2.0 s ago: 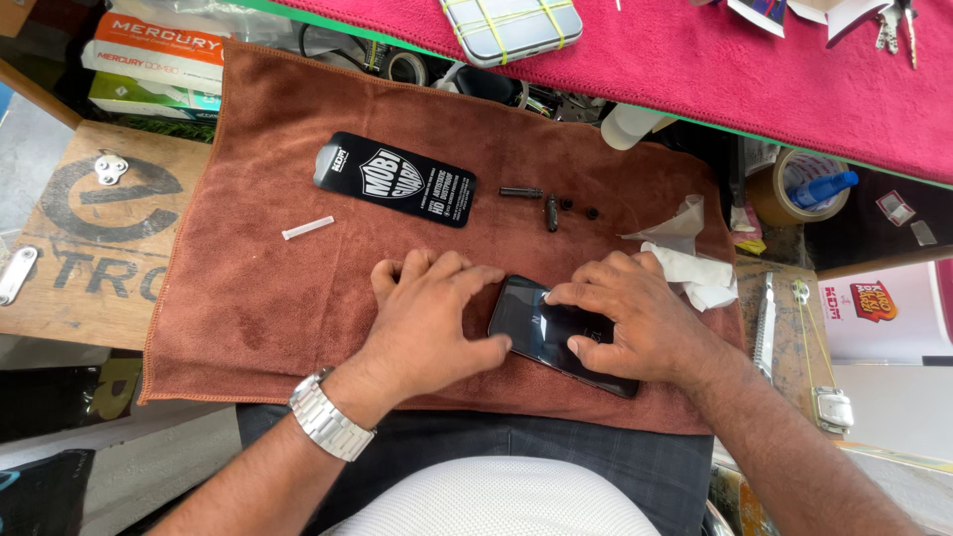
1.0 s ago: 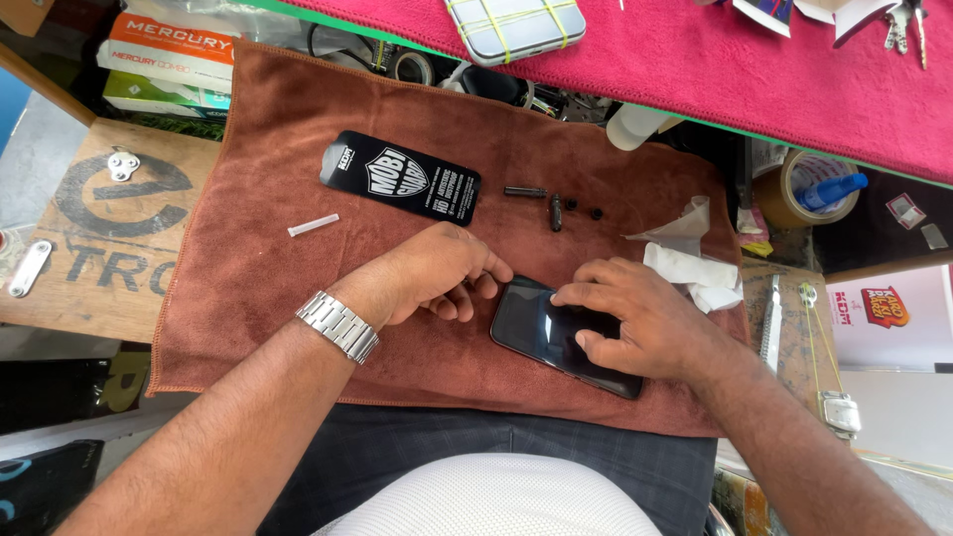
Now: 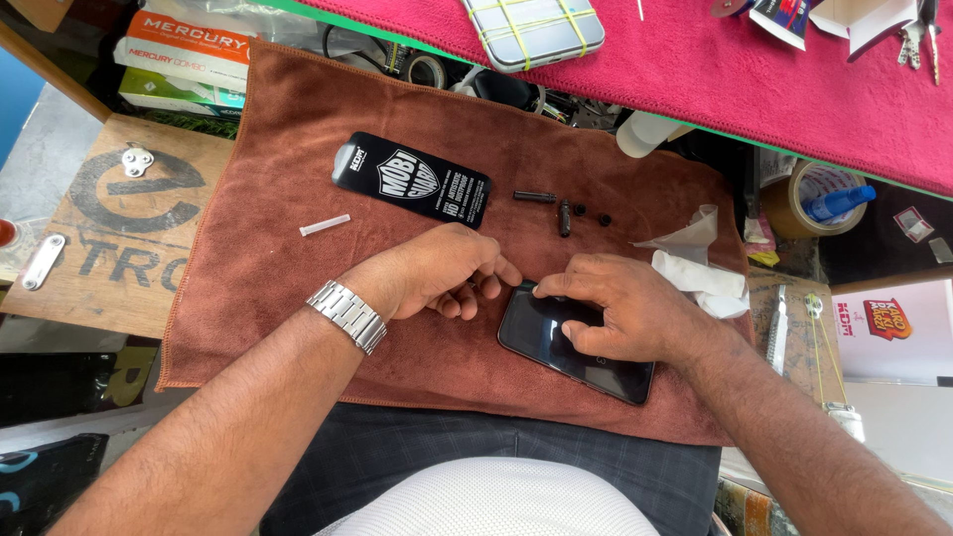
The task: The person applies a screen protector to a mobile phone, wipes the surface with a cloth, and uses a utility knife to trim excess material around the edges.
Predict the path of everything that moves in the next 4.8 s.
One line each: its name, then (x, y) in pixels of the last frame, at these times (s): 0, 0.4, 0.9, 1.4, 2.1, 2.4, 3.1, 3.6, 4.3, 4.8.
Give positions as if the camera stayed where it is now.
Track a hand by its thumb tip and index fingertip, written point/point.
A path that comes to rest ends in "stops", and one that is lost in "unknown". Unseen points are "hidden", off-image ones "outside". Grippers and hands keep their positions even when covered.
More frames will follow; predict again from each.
black smartphone: (575, 342) (575, 342) (573, 343) (574, 336) (537, 312) (525, 339) (516, 331) stops
left hand: (490, 264)/(509, 280) (491, 263)/(510, 281) (493, 261)/(514, 281) (494, 293)/(508, 267) (533, 257)/(556, 258) (561, 332)/(566, 303) (502, 374)/(510, 288) stops
right hand: (572, 333)/(538, 291) (566, 332)/(534, 289) (557, 330)/(525, 289) (574, 393)/(585, 296) (615, 301)/(616, 253) (589, 394)/(596, 294) (565, 394)/(581, 303) (566, 390)/(583, 303) (568, 387)/(578, 294) (574, 389)/(571, 297)

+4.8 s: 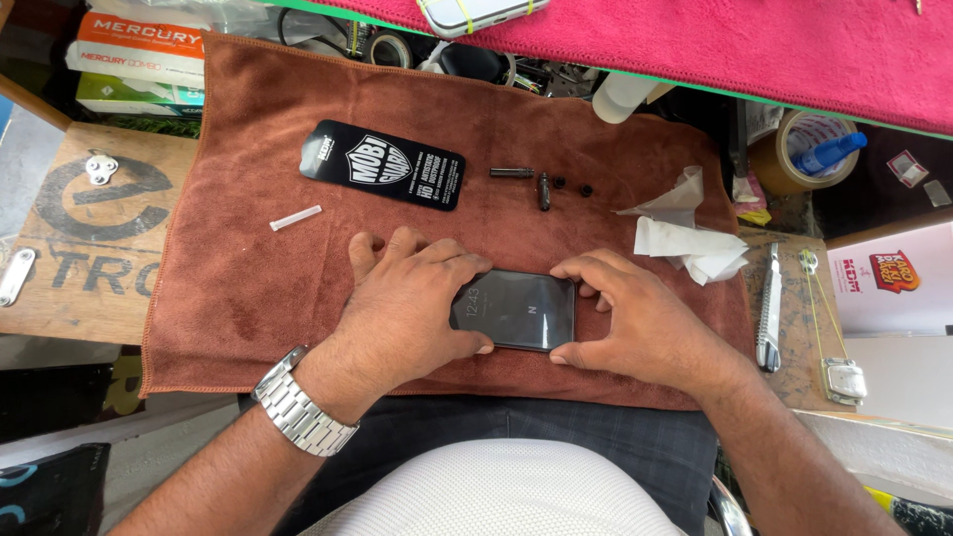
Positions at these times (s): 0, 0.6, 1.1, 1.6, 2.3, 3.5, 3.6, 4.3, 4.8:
left hand: (482, 358)/(486, 269) (486, 357)/(486, 272) (485, 355)/(485, 271) (421, 365)/(436, 255) (441, 336)/(464, 237) (440, 336)/(449, 236) (439, 338)/(448, 237) (440, 343)/(449, 240) (445, 352)/(446, 248)
right hand: (557, 365)/(548, 272) (550, 367)/(547, 275) (549, 369)/(545, 272) (592, 328)/(567, 276) (602, 281)/(576, 276) (529, 354)/(523, 249) (528, 355)/(511, 248) (531, 357)/(502, 254) (540, 357)/(509, 255)

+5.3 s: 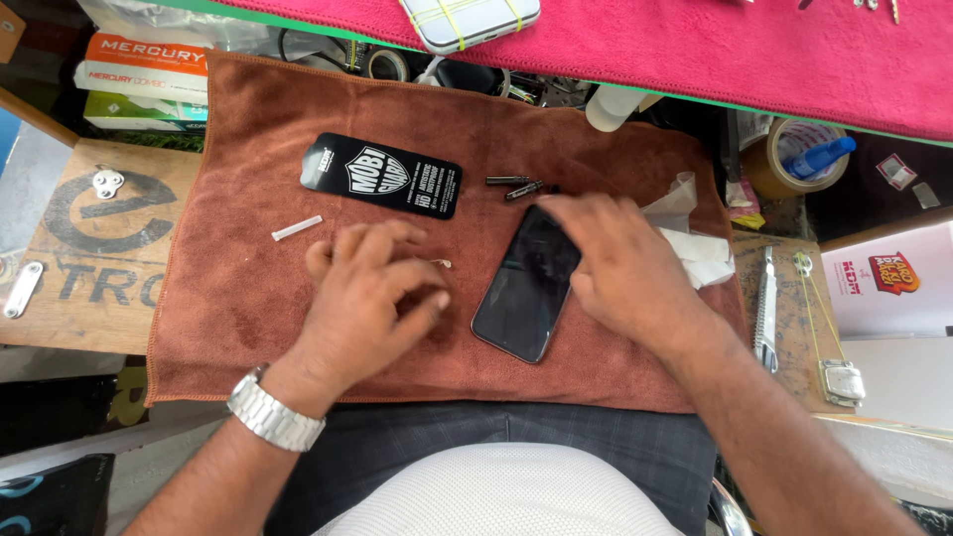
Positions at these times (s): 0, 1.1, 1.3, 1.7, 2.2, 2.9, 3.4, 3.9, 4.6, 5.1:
black smartphone: (529, 283) (566, 281) (565, 280) (562, 282) (558, 280) (549, 276) (543, 274) (555, 283) (548, 278) (537, 271)
left hand: (441, 304)/(436, 292) (528, 319)/(514, 212) (530, 323)/(513, 214) (530, 324)/(511, 215) (529, 325)/(511, 214) (488, 284)/(504, 200) (472, 263)/(492, 191) (469, 259)/(489, 192) (467, 259)/(484, 193) (461, 251)/(478, 198)
right hand: (589, 266)/(551, 197) (604, 382)/(603, 355) (598, 384)/(592, 347) (594, 375)/(586, 339) (581, 364)/(571, 327) (566, 336)/(551, 307) (555, 326)/(537, 296) (648, 345)/(615, 326) (583, 351)/(561, 322) (552, 318)/(526, 290)

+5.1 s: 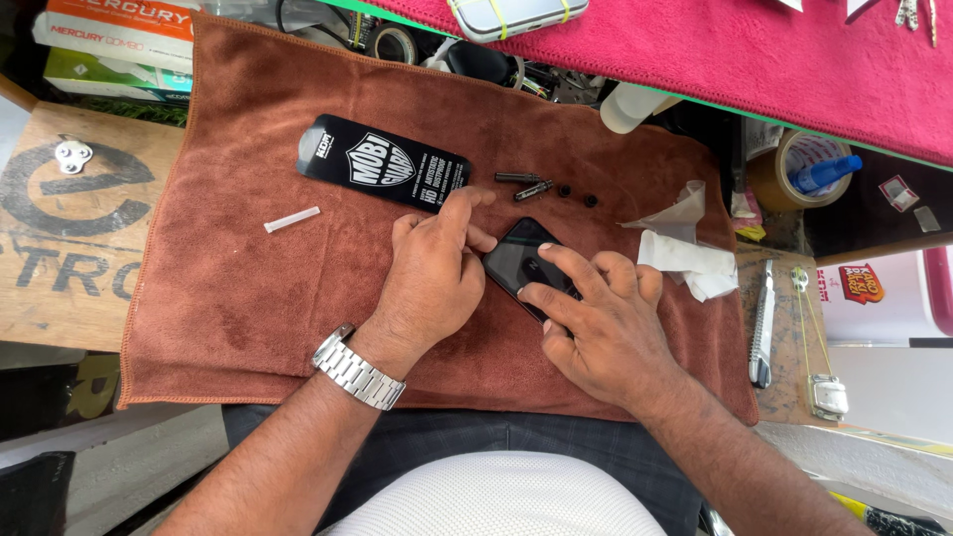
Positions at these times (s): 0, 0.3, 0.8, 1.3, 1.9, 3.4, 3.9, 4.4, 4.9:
black smartphone: (543, 280) (540, 276) (532, 266) (522, 259) (547, 287) (581, 298) stops
left hand: (465, 254)/(488, 199) (464, 251)/(486, 199) (463, 248)/(484, 200) (463, 251)/(482, 197) (464, 251)/(483, 201) (473, 362)/(511, 326) (471, 356)/(508, 324) (472, 352)/(510, 324) (470, 348)/(508, 321)
right hand: (555, 329)/(530, 298) (548, 319)/(522, 291) (541, 306)/(509, 277) (531, 298)/(502, 269) (541, 332)/(554, 225) (575, 347)/(555, 324) (565, 350)/(541, 329) (552, 350)/(531, 331) (544, 341)/(522, 319)

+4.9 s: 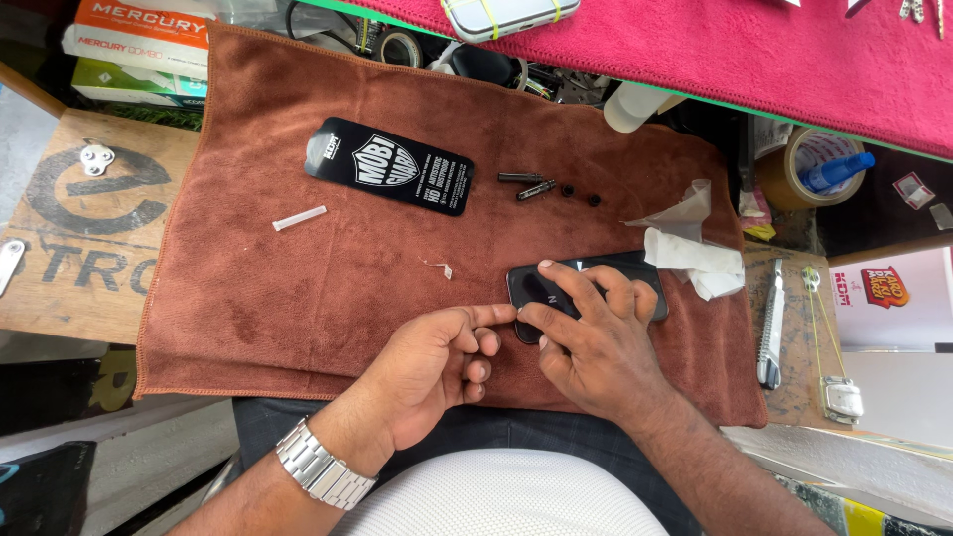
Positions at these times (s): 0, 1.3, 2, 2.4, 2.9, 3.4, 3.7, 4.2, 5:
black smartphone: (581, 295) (590, 290) (588, 291) (585, 296) (588, 302) (582, 296) (577, 257) (581, 297) (581, 303)
left hand: (473, 344)/(512, 318) (500, 352)/(510, 264) (526, 350)/(509, 259) (527, 357)/(510, 257) (557, 416)/(585, 384) (563, 339)/(573, 247) (597, 316)/(551, 222) (601, 313)/(588, 235) (594, 321)/(584, 249)
right hand: (549, 339)/(526, 317) (537, 383)/(534, 314) (540, 353)/(527, 276) (563, 345)/(554, 267) (647, 312)/(650, 243) (662, 334)/(665, 284) (616, 283)/(607, 222) (622, 288)/(602, 249) (630, 280)/(609, 268)

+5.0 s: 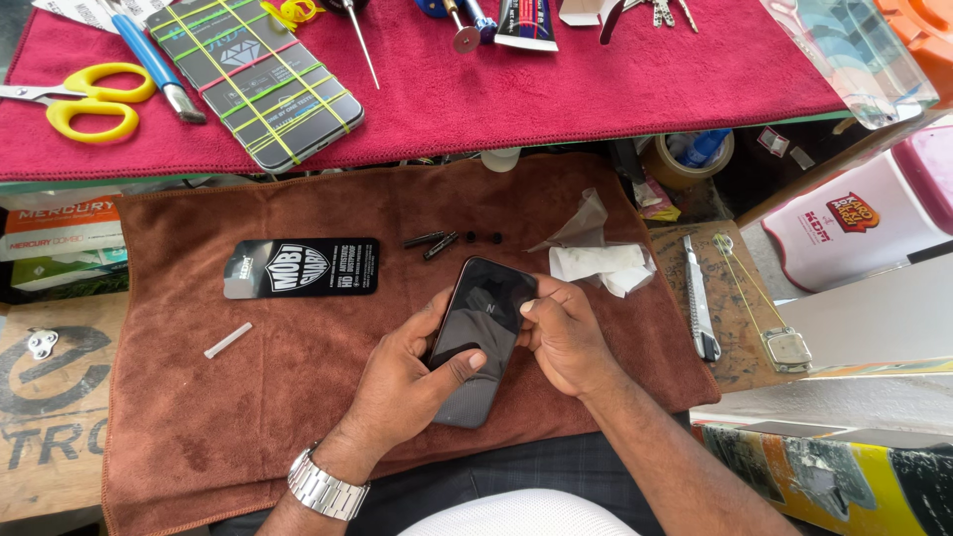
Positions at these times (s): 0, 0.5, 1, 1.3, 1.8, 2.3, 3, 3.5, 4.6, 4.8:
black smartphone: (481, 341) (479, 343) (470, 348) (470, 349) (470, 353) (461, 354) (461, 368) (410, 275) (429, 299) (429, 298)
left hand: (483, 358)/(467, 294) (483, 358)/(467, 291) (476, 359)/(467, 292) (476, 361)/(467, 293) (473, 369)/(468, 299) (467, 365)/(471, 300) (465, 387)/(478, 319) (418, 276)/(399, 241) (435, 299)/(410, 252) (434, 299)/(407, 249)
right hand: (525, 305)/(504, 300) (525, 299)/(509, 305) (531, 299)/(500, 291) (529, 299)/(506, 295) (528, 302)/(516, 303) (528, 301)/(497, 290) (505, 310)/(525, 313) (474, 325)/(462, 299) (491, 352)/(471, 269) (490, 350)/(466, 268)

